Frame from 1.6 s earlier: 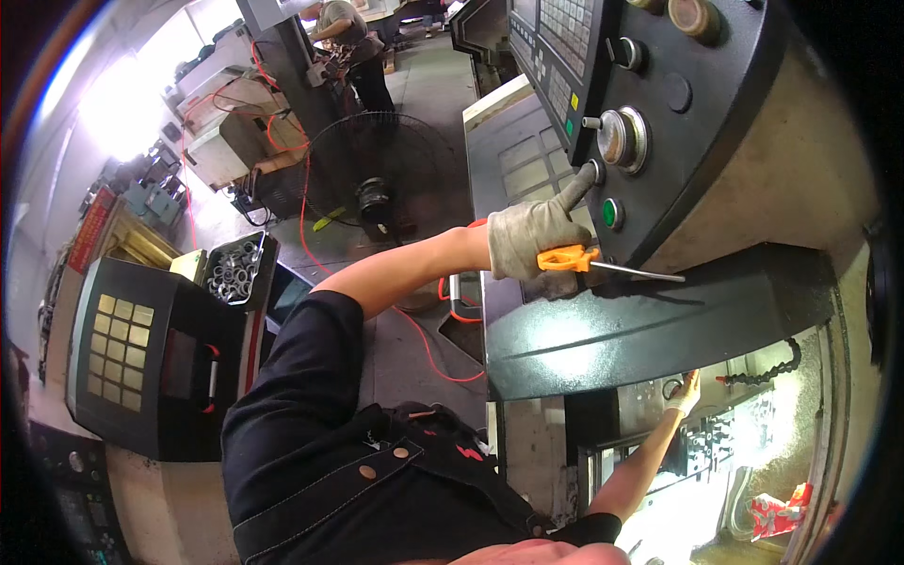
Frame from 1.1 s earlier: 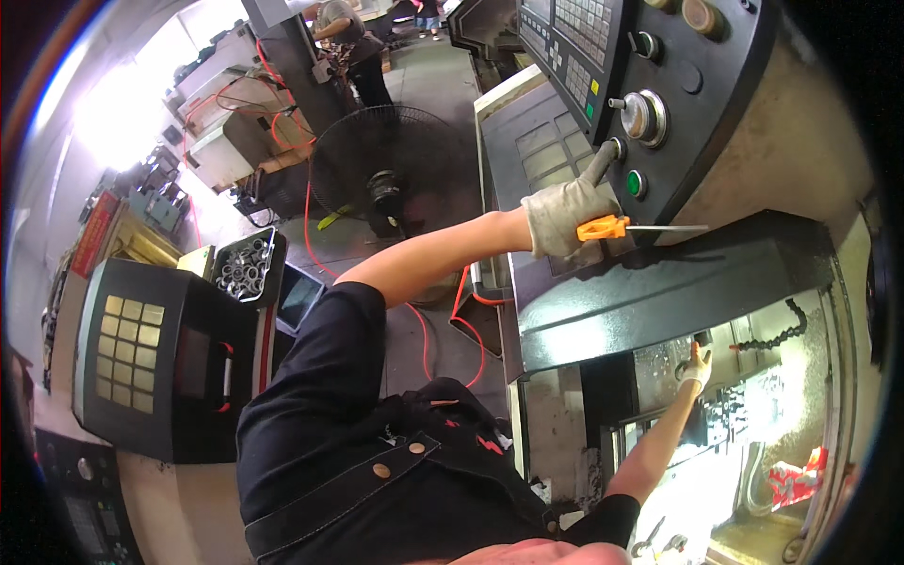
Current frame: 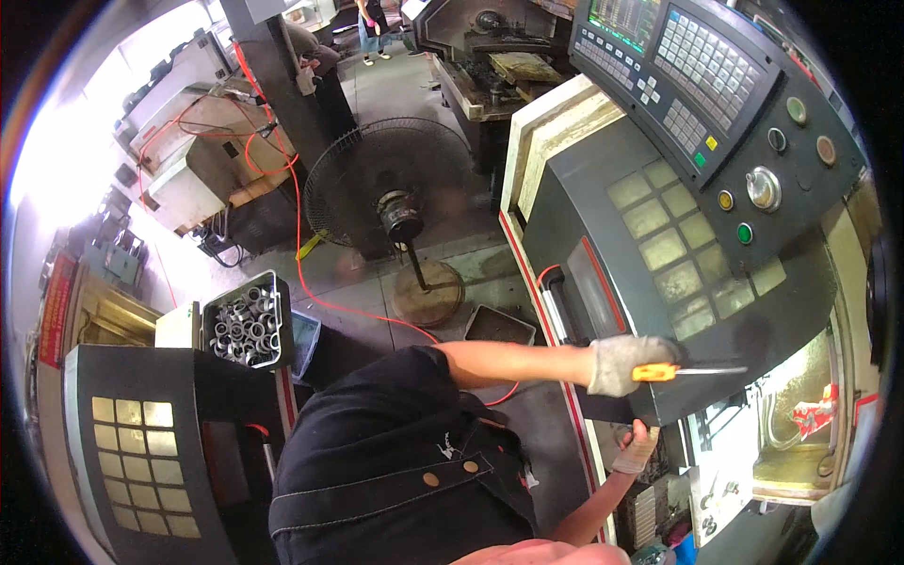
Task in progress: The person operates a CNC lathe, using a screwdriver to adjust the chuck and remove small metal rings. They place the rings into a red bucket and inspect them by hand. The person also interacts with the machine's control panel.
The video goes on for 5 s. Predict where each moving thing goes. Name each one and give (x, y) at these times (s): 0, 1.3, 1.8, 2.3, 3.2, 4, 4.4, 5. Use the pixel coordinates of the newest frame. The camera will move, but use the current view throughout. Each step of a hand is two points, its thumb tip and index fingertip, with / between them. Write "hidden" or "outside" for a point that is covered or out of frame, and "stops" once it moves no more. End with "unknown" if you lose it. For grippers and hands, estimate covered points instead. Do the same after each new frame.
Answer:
orange-handled screwdriver: (675, 371) outside outside (539, 529) (534, 507) (384, 489) (330, 435) (299, 383)
dark sliding lathe door with grid window: (664, 261) (709, 380) (709, 380) (709, 380) (709, 380) (709, 380) hidden hidden
small metal ring: (624, 438) outside (501, 562) (526, 528) hidden hidden hidden hidden
left hand: (642, 382)/(668, 366) outside (504, 552)/(512, 564) (533, 514)/(545, 522) (530, 487)/(539, 499) (398, 474)/(383, 485) (348, 431)/(331, 435) (316, 399)/(302, 389)
right hand: (639, 420)/(642, 417) outside outside (541, 536)/(534, 523) (438, 504)/(438, 506) (275, 347)/(270, 346) (265, 333)/(267, 324) (279, 307)/(275, 315)

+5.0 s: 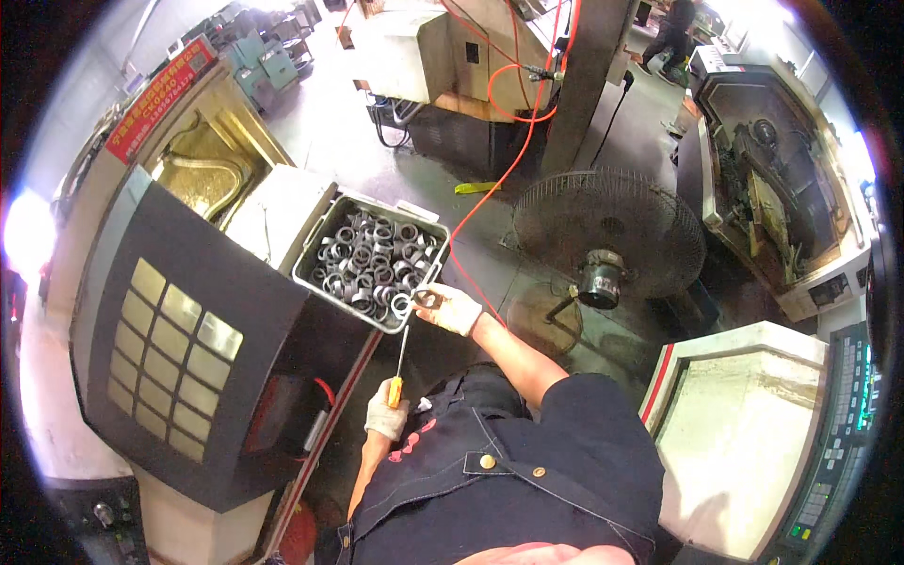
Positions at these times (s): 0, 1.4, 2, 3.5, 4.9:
orange-handled screwdriver: (398, 374) (369, 417) (374, 469) (244, 344) (201, 400)
dark sliding lathe door with grid window: (198, 353) (198, 353) (200, 393) (162, 479) (162, 479)
small metal ring: (427, 298) (392, 308) hidden (287, 371) (191, 367)
left hand: (404, 401)/(397, 382) (385, 440)/(374, 424) (395, 473)/(377, 466) (254, 357)/(248, 354) (215, 412)/(214, 416)
right hand: (432, 286)/(421, 290) (385, 296)/(389, 301) (305, 309)/(295, 317) (287, 365)/(287, 371) (182, 363)/(182, 360)

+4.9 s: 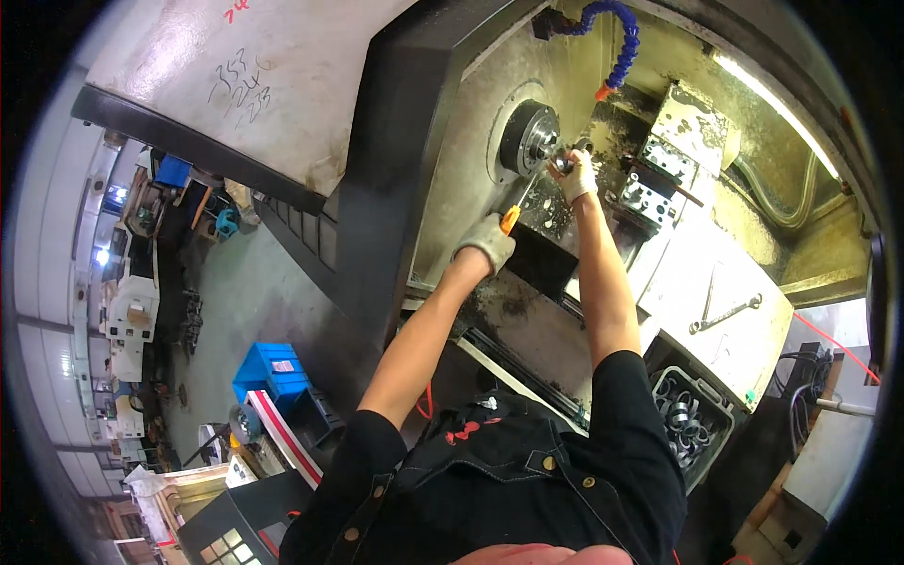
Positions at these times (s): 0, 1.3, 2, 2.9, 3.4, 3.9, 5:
orange-handled screwdriver: (518, 206) (514, 251) (522, 268) (356, 363) (320, 211) (310, 228) (346, 333)
dark sliding lathe door with grid window: (360, 240) (360, 240) (360, 240) (360, 240) (360, 240) (360, 240) (326, 281)
small metal ring: (562, 164) (561, 149) (561, 148) (565, 145) (567, 145) (568, 148) hidden
small metal ring: (548, 143) hidden hidden hidden hidden hidden (440, 388)
left hand: (504, 237)/(499, 227) (506, 280)/(497, 265) (512, 296)/(506, 279) (383, 374)/(380, 361) (316, 232)/(310, 202) (306, 241)/(304, 209) (356, 357)/(345, 335)
right hand: (566, 150)/(570, 146) (550, 154)/(556, 148) (550, 157)/(555, 152) (555, 150)/(565, 137) (566, 147)/(573, 141) (560, 154)/(564, 151) (444, 355)/(449, 340)

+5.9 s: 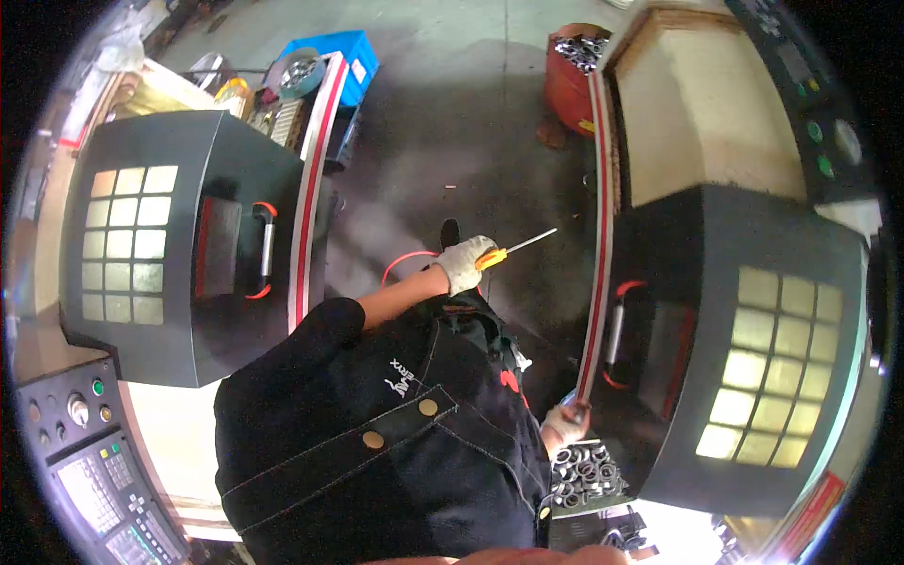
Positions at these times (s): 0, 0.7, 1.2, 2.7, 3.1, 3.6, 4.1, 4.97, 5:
orange-handled screwdriver: (507, 251) (403, 159) (358, 153) (314, 259) (316, 315) (322, 283) (188, 259) (206, 292) (205, 291)
dark sliding lathe door with grid window: (169, 247) (169, 247) (169, 247) (159, 261) (156, 321) (163, 389) (147, 378) stops
dark sliding lathe door with grid window: (734, 353) (434, 452) stops
small metal ring: (572, 414) (449, 95) (369, 72) hidden hidden (219, 298) (235, 216) (193, 258) (186, 262)
left hand: (483, 267)/(491, 255) (386, 184)/(391, 173) (359, 174)/(356, 164) (327, 273)/(310, 264) (331, 319)/(310, 315) (343, 289)/(329, 292) (202, 260)/(203, 269) (215, 287)/(214, 295) (216, 287)/(216, 296)
right hand: (589, 411)/(591, 403) (458, 76)/(441, 82) (369, 59)/(362, 65) (252, 127)/(246, 140) (229, 203)/(228, 215) (219, 293)/(222, 302) (234, 209)/(241, 215) (190, 253)/(194, 261) (183, 261)/(188, 268)

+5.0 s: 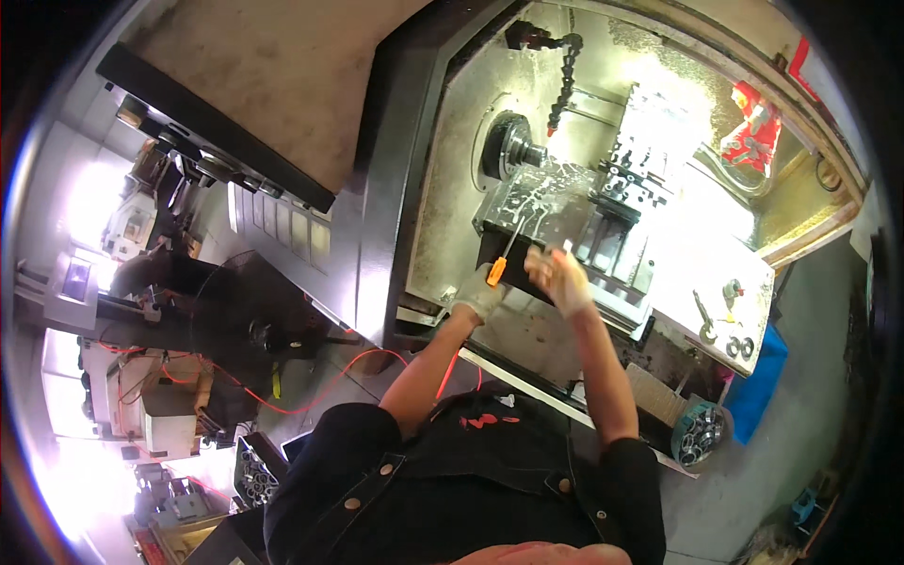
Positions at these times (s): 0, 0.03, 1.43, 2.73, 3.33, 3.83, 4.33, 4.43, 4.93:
orange-handled screwdriver: (504, 257) (506, 255) (505, 233) (465, 352) (321, 217) (335, 212) (350, 207) (357, 210) (314, 231)
dark sliding lathe door with grid window: (336, 247) (336, 247) (336, 247) (336, 247) (336, 247) (336, 247) (336, 247) (336, 247) (290, 251)
small metal ring: (538, 155) (538, 155) (551, 184) (548, 179) (561, 178) (554, 176) (509, 245) (473, 317) (414, 362)
small metal ring: (555, 253) (559, 232) (555, 165) (549, 153) (550, 152) (552, 156) hidden hidden hidden
left hand: (502, 279)/(498, 265) (500, 283)/(496, 269) (503, 262)/(493, 249) (467, 373)/(465, 358) (303, 231)/(303, 218) (316, 236)/(321, 214) (331, 245)/(336, 214) (336, 248)/(345, 212) (314, 259)/(308, 234)
right hand: (561, 253)/(551, 250) (560, 230)/(552, 229) (551, 170)/(554, 168) (542, 156)/(549, 146) (555, 146)/(555, 149) (554, 148)/(558, 151) (513, 218)/(513, 214) (474, 283)/(476, 276) (414, 336)/(424, 321)

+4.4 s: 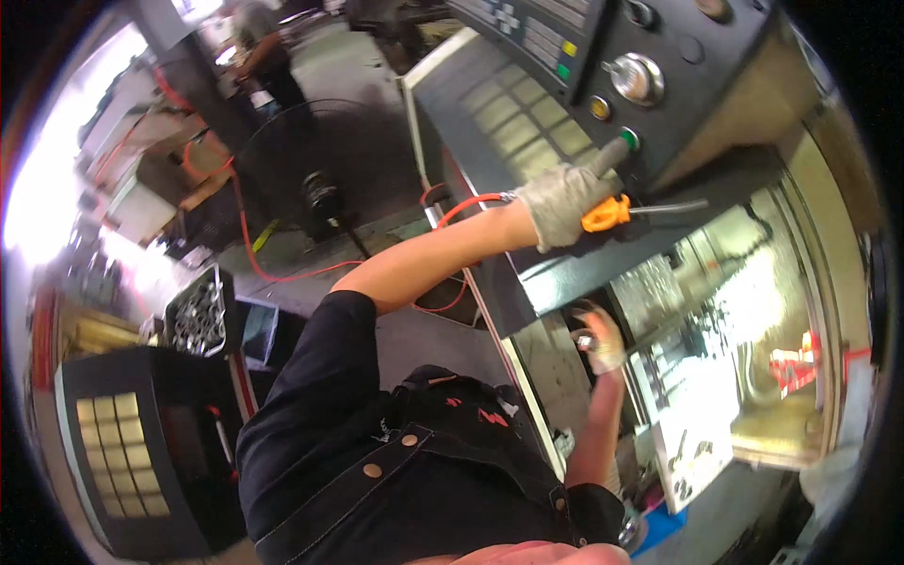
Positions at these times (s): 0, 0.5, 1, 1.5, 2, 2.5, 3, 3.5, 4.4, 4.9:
orange-handled screwdriver: (630, 210) (599, 191) (476, 358) (516, 414) (510, 496) (462, 542) (384, 492) (324, 471) (268, 396) (250, 414)
dark sliding lathe door with grid window: (551, 162) (540, 176) (641, 338) (674, 445) stops
small metal ring: (585, 340) (511, 337) (542, 419) (580, 529) hidden hidden hidden hidden hidden hidden
left hand: (580, 213)/(615, 199) (569, 204)/(591, 186) (456, 374)/(482, 361) (501, 409)/(521, 409) (497, 489)/(517, 495) (460, 524)/(466, 536) (397, 478)/(392, 493) (342, 460)/(333, 472) (282, 392)/(269, 400) (271, 412)/(257, 420)
right hand: (593, 314)/(585, 307) (515, 316)/(527, 308) (561, 407)/(567, 386) (596, 536)/(594, 531) (504, 533)/(504, 523) (427, 552)/(434, 546) (324, 453)/(327, 447) (285, 380)/(289, 381) (210, 312)/(208, 306) (170, 318)/(166, 329)

